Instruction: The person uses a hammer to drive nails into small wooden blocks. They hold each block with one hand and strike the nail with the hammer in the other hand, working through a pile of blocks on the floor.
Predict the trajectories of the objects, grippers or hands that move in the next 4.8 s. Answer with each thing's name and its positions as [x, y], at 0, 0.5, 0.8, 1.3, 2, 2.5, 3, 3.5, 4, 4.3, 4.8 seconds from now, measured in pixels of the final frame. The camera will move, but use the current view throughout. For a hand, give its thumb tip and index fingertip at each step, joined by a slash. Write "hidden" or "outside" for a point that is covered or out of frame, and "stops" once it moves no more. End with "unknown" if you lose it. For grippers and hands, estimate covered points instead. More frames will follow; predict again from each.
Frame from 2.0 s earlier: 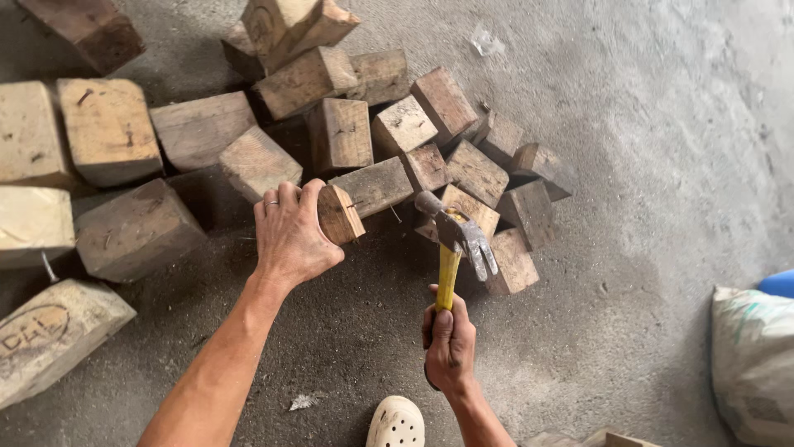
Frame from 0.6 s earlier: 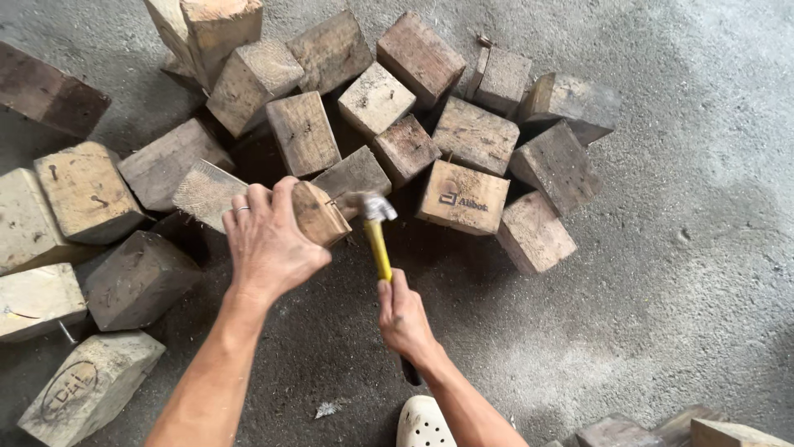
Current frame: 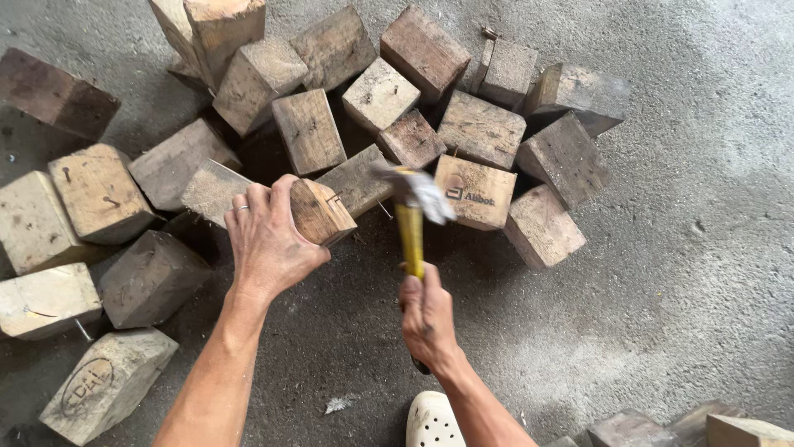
claw hammer with yellow and black handle: [412, 246] [425, 248] [452, 287] [447, 292] [386, 252] [386, 250] [365, 251] [383, 242] [622, 355] [409, 259] [506, 342]
orange-brown wooden block with nails: [314, 212] [310, 214] [280, 249] [288, 229] [303, 224] [306, 226] [300, 228] [319, 218] [326, 217] [314, 226] [314, 206]
left hand: [323, 255]/[294, 180] [317, 257]/[288, 184] [285, 295]/[229, 238] [304, 272]/[247, 238] [314, 270]/[263, 232] [314, 268]/[259, 235] [320, 271]/[262, 231] [330, 268]/[272, 227] [339, 268]/[281, 229] [322, 263]/[270, 235] [323, 252]/[267, 212]
right hand: [409, 278]/[400, 273] [417, 278]/[404, 275] [445, 313]/[434, 311] [441, 323]/[430, 316] [388, 298]/[380, 293] [384, 285]/[387, 285] [367, 281]/[375, 280] [376, 274]/[388, 270] [375, 290]/[387, 284] [406, 309]/[412, 310] [486, 368]/[488, 367]

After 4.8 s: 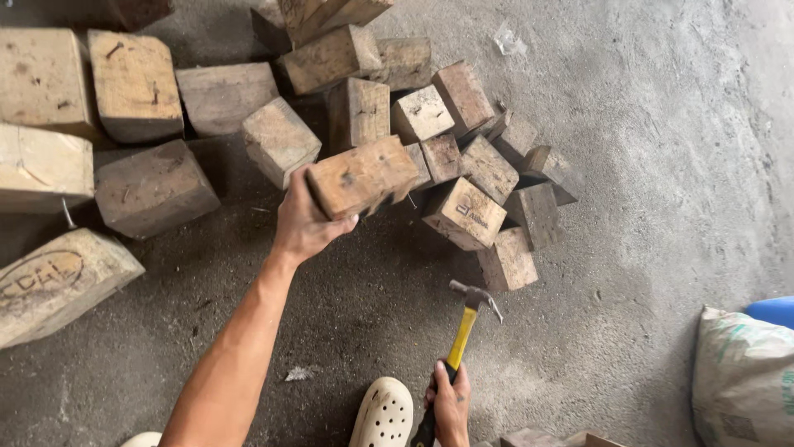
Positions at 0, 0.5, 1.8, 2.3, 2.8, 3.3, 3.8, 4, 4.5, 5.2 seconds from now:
claw hammer with yellow and black handle: [459, 344] [456, 340] [404, 248] [444, 248] [451, 300] [431, 316] [392, 323] [415, 333] [395, 371] [388, 389]
orange-brown wooden block with nails: [363, 178] [394, 216] [363, 203] [370, 201] [363, 230] [337, 265] [337, 267] [337, 271] [316, 352] [323, 316]
left hand: [358, 219]/[313, 168] [370, 251]/[364, 195] [349, 241]/[328, 192] [352, 239]/[329, 196] [345, 267]/[330, 199] [319, 291]/[340, 239] [320, 294]/[341, 238] [325, 299]/[337, 239] [325, 353]/[317, 292] [311, 359]/[322, 287]
right hand: [438, 365]/[439, 365] [441, 361]/[437, 362] [410, 276]/[413, 275] [431, 274]/[429, 275] [437, 336]/[430, 331] [411, 336]/[410, 333] [389, 346]/[389, 351] [405, 356]/[403, 364] [391, 392]/[388, 401] [386, 418]/[381, 420]

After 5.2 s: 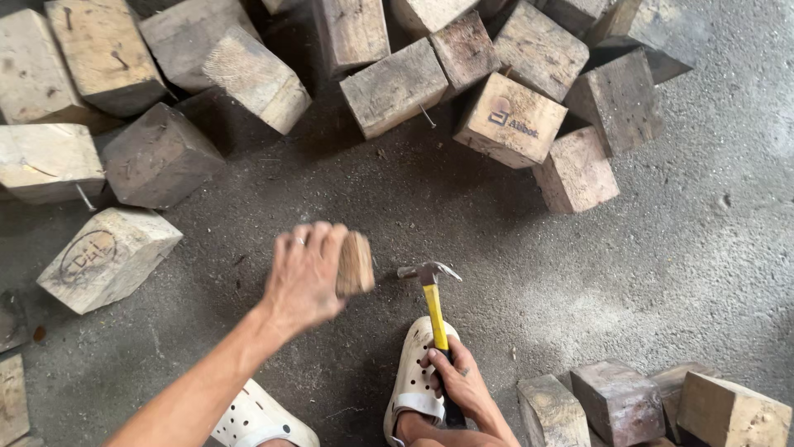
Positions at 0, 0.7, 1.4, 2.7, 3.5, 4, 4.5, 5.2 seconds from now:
claw hammer with yellow and black handle: [438, 325] [393, 252] [389, 250] [458, 292] [411, 252] [425, 249] [426, 259] [437, 290]
orange-brown wooden block with nails: [346, 263] [324, 210] [318, 210] [342, 230] [317, 214] [316, 216] [314, 215] [302, 220]
left hand: [338, 305]/[341, 235] [327, 247]/[311, 180] [326, 246]/[310, 178] [340, 263]/[305, 187] [311, 250]/[300, 185] [313, 254]/[298, 187] [310, 253]/[298, 186] [341, 261]/[324, 244]
right hand: [433, 354]/[430, 353] [395, 281]/[397, 261] [391, 269]/[396, 271] [449, 302]/[444, 302] [408, 283]/[409, 265] [418, 286]/[421, 267] [404, 279]/[404, 266] [427, 302]/[427, 304]

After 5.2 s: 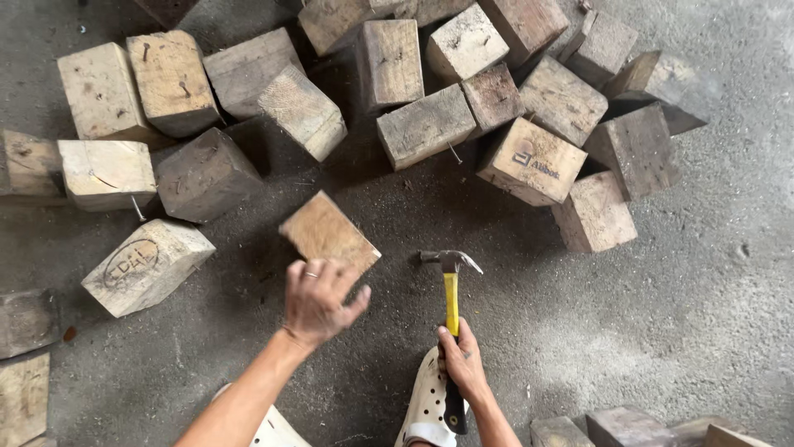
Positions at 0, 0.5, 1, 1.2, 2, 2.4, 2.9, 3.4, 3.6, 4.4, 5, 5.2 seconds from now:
claw hammer with yellow and black handle: [452, 314] [453, 313] [445, 307] [443, 270] [405, 263] [440, 296] [438, 296] [464, 299] [483, 310] [479, 312] [488, 265] [507, 240]
orange-brown wooden block with nails: [329, 237] [354, 265] [358, 239] [348, 210] [344, 212] [319, 231] [294, 222] [367, 227] [367, 227] [367, 227] [378, 200] [378, 199]
left hand: [362, 279]/[347, 261] [356, 280]/[308, 229] [348, 276]/[355, 211] [344, 252]/[331, 188] [342, 248]/[332, 185] [320, 233]/[305, 214] [285, 246]/[245, 235] [382, 297]/[379, 283] [334, 253]/[311, 198] [300, 271]/[317, 212] [391, 234]/[347, 180] [393, 232]/[349, 181]
right hand: [441, 325]/[441, 328] [440, 323]/[442, 327] [439, 321]/[438, 322] [428, 300]/[431, 287] [399, 276]/[405, 275] [432, 306]/[431, 313] [429, 302]/[429, 306] [451, 311]/[451, 306] [465, 321]/[467, 315] [463, 328]/[465, 322] [474, 298]/[475, 286] [478, 271]/[482, 256]

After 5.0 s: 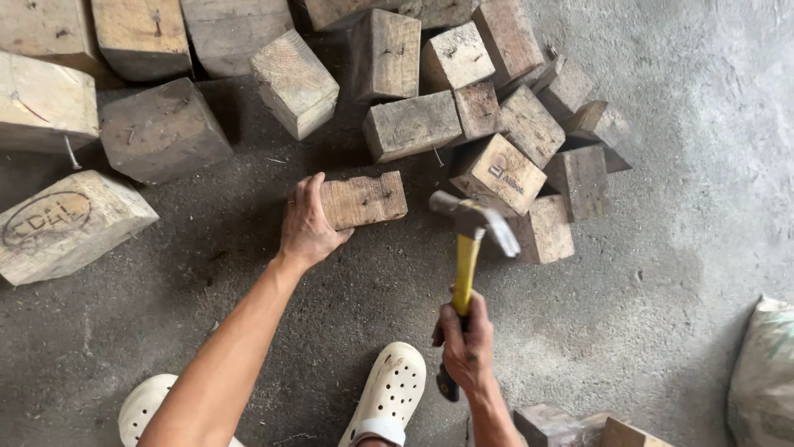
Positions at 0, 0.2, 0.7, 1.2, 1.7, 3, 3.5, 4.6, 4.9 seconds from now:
claw hammer with yellow and black handle: [464, 276] [505, 255] [543, 274] [503, 254] [451, 255] [429, 263] [454, 282] [471, 271] [435, 256]
right hand: [449, 306]/[449, 295] [474, 281]/[478, 268] [488, 296]/[490, 279] [472, 274]/[474, 269] [440, 285]/[436, 279] [434, 281]/[432, 291] [433, 283]/[435, 279] [439, 286]/[437, 288] [420, 279]/[420, 285]

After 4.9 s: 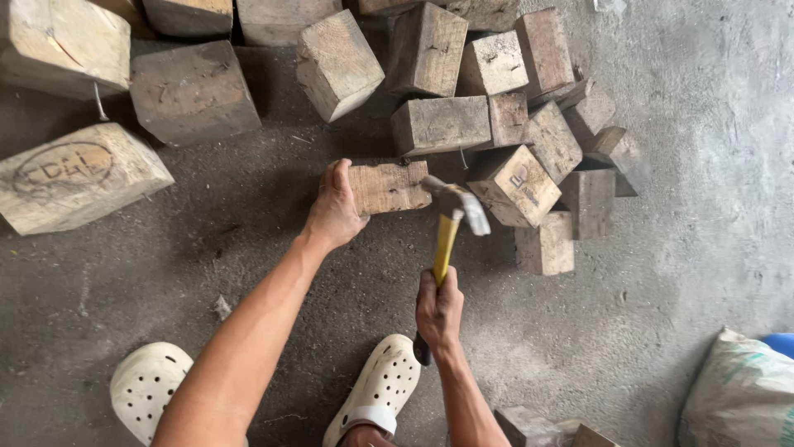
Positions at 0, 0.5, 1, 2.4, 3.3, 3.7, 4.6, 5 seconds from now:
claw hammer with yellow and black handle: [443, 255] [453, 274] [440, 250] [409, 285] [397, 277] [414, 243] [376, 325] [518, 282]
orange-brown wooden block with nails: [388, 187] [358, 192] [358, 183] [356, 211] [358, 208] [373, 209] [380, 197] [386, 213]
left hand: [365, 214]/[344, 157] [352, 222]/[363, 152] [357, 218]/[361, 148] [342, 249]/[319, 195] [347, 246]/[320, 199] [361, 251]/[342, 199] [373, 241]/[341, 193] [364, 252]/[345, 193]
right hand: [425, 275]/[424, 281] [442, 299]/[434, 294] [426, 273]/[418, 278] [423, 289]/[413, 305] [392, 302]/[393, 280] [419, 273]/[428, 244] [402, 334]/[398, 308] [518, 305]/[498, 290]

